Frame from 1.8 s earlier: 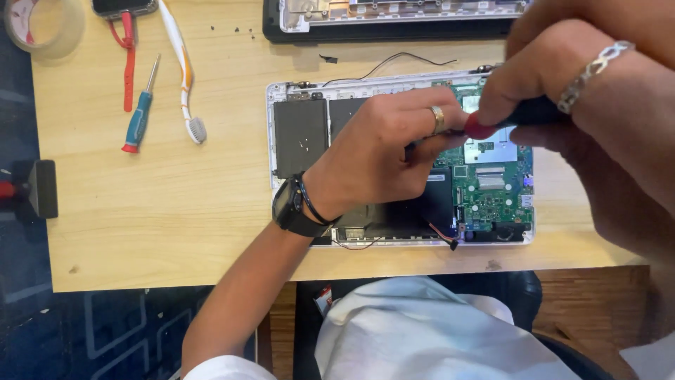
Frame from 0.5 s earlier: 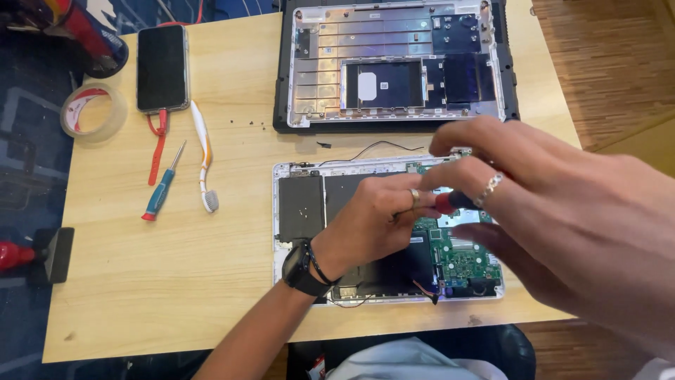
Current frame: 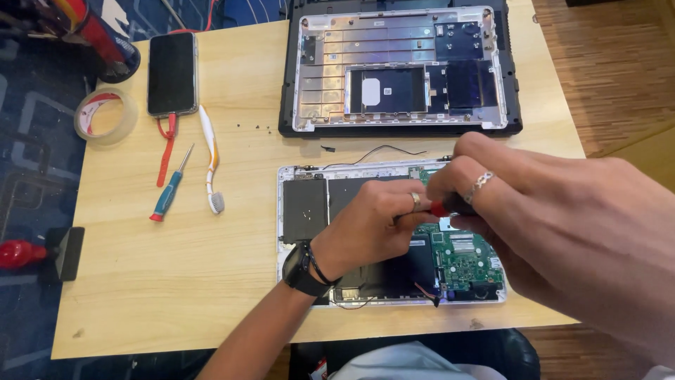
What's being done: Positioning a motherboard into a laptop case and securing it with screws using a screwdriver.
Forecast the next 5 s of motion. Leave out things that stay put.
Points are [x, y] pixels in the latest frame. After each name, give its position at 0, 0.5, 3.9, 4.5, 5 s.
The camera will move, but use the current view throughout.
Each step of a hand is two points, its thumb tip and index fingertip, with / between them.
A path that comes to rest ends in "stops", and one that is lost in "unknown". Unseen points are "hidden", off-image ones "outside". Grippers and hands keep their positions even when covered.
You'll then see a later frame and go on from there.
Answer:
red and black screwdriver: [449, 205] [459, 208] [500, 101] [478, 112] [482, 104]
left hand: [435, 213]/[431, 217] [438, 216]/[435, 213] [332, 123]/[346, 128] [319, 119]/[331, 121] [320, 118]/[332, 122]
right hand: [466, 210]/[456, 198] [453, 212]/[451, 200] [496, 106]/[524, 61] [475, 150]/[506, 73] [471, 131]/[494, 76]

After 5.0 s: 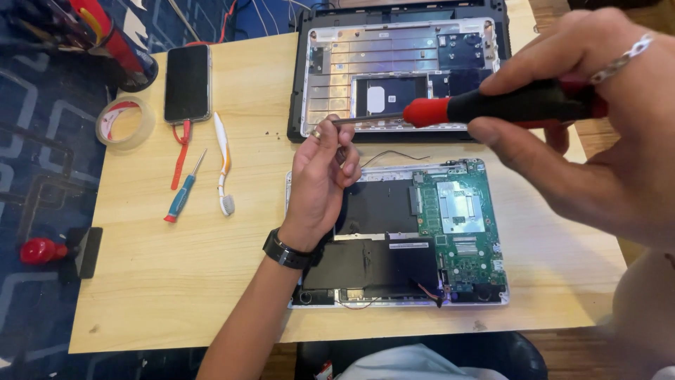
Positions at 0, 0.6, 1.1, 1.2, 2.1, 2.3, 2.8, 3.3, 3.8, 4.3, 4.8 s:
red and black screwdriver: [480, 108] [541, 132] [506, 129] [504, 129] [500, 131] [485, 130] [478, 128] [464, 152] [472, 143] hidden hidden
left hand: [327, 122]/[339, 126] [294, 114]/[317, 115] [312, 116]/[329, 120] [312, 116]/[329, 121] [359, 136]/[363, 130] [438, 182]/[435, 152] [443, 173]/[440, 177] [437, 172]/[437, 179] [442, 170]/[452, 167] [440, 166]/[453, 165] [427, 164]/[430, 178]
right hand: [469, 132]/[491, 82] [538, 129]/[553, 94] [497, 131]/[509, 108] [497, 130]/[509, 106] [481, 140]/[506, 111] [458, 148]/[488, 108] [484, 155]/[474, 107] [467, 154]/[448, 142] [450, 157]/[489, 136] [472, 159]/[467, 135] [485, 188]/[455, 158]

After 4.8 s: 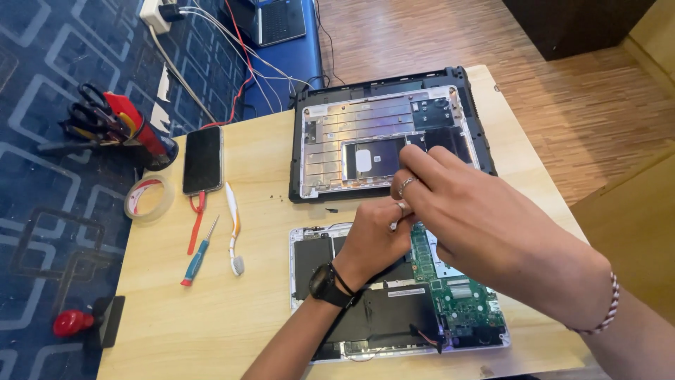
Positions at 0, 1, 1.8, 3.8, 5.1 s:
red and black screwdriver: hidden hidden hidden [446, 233] [439, 198]
left hand: [406, 213]/[409, 225] [405, 213]/[410, 222] [410, 220]/[409, 229] [425, 224]/[426, 228] [416, 215]/[427, 213]
right hand: [452, 231]/[420, 208] [466, 221]/[419, 213] [462, 230]/[420, 225] unknown

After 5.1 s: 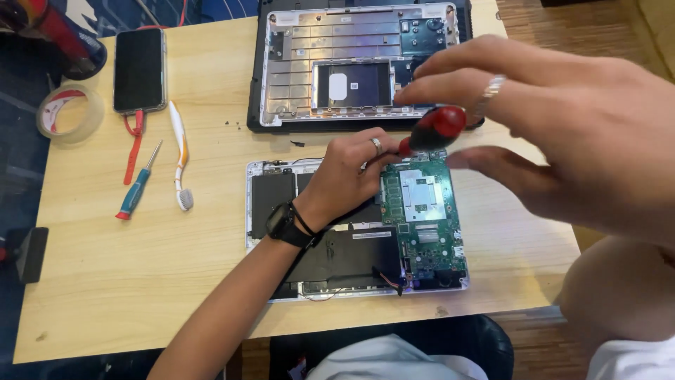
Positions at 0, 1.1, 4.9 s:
red and black screwdriver: [424, 136] [407, 116] hidden
left hand: [395, 155]/[408, 152] [401, 150]/[398, 159] [341, 131]/[339, 133]
right hand: [447, 149]/[406, 101] [417, 119]/[396, 95] unknown

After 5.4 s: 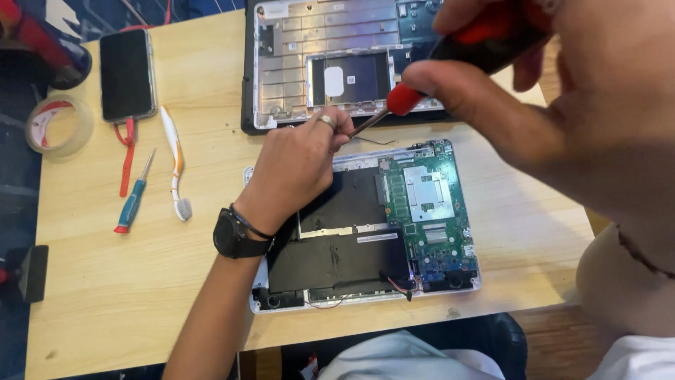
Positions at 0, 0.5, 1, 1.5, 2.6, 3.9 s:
red and black screwdriver: hidden [441, 65] [535, 119] [511, 121] [505, 130] [540, 149]
left hand: [341, 132]/[342, 135] [351, 135]/[346, 138] [358, 144]/[339, 108] [361, 147]/[343, 110] [376, 160]/[360, 138] [489, 200]/[483, 194]

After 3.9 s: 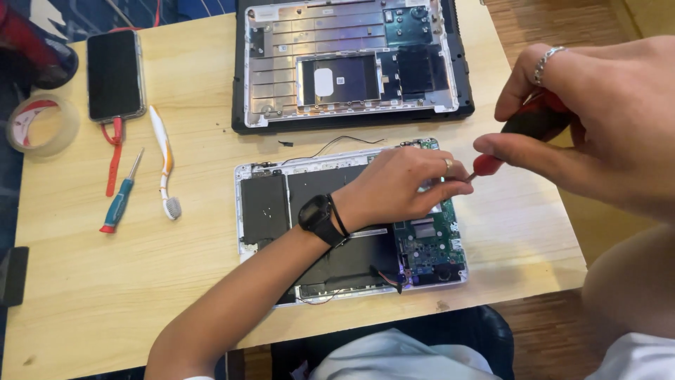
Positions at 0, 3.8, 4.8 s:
red and black screwdriver: [512, 139] hidden [402, 144]
left hand: [468, 190]/[463, 186] [380, 169]/[377, 162] [379, 171]/[376, 165]

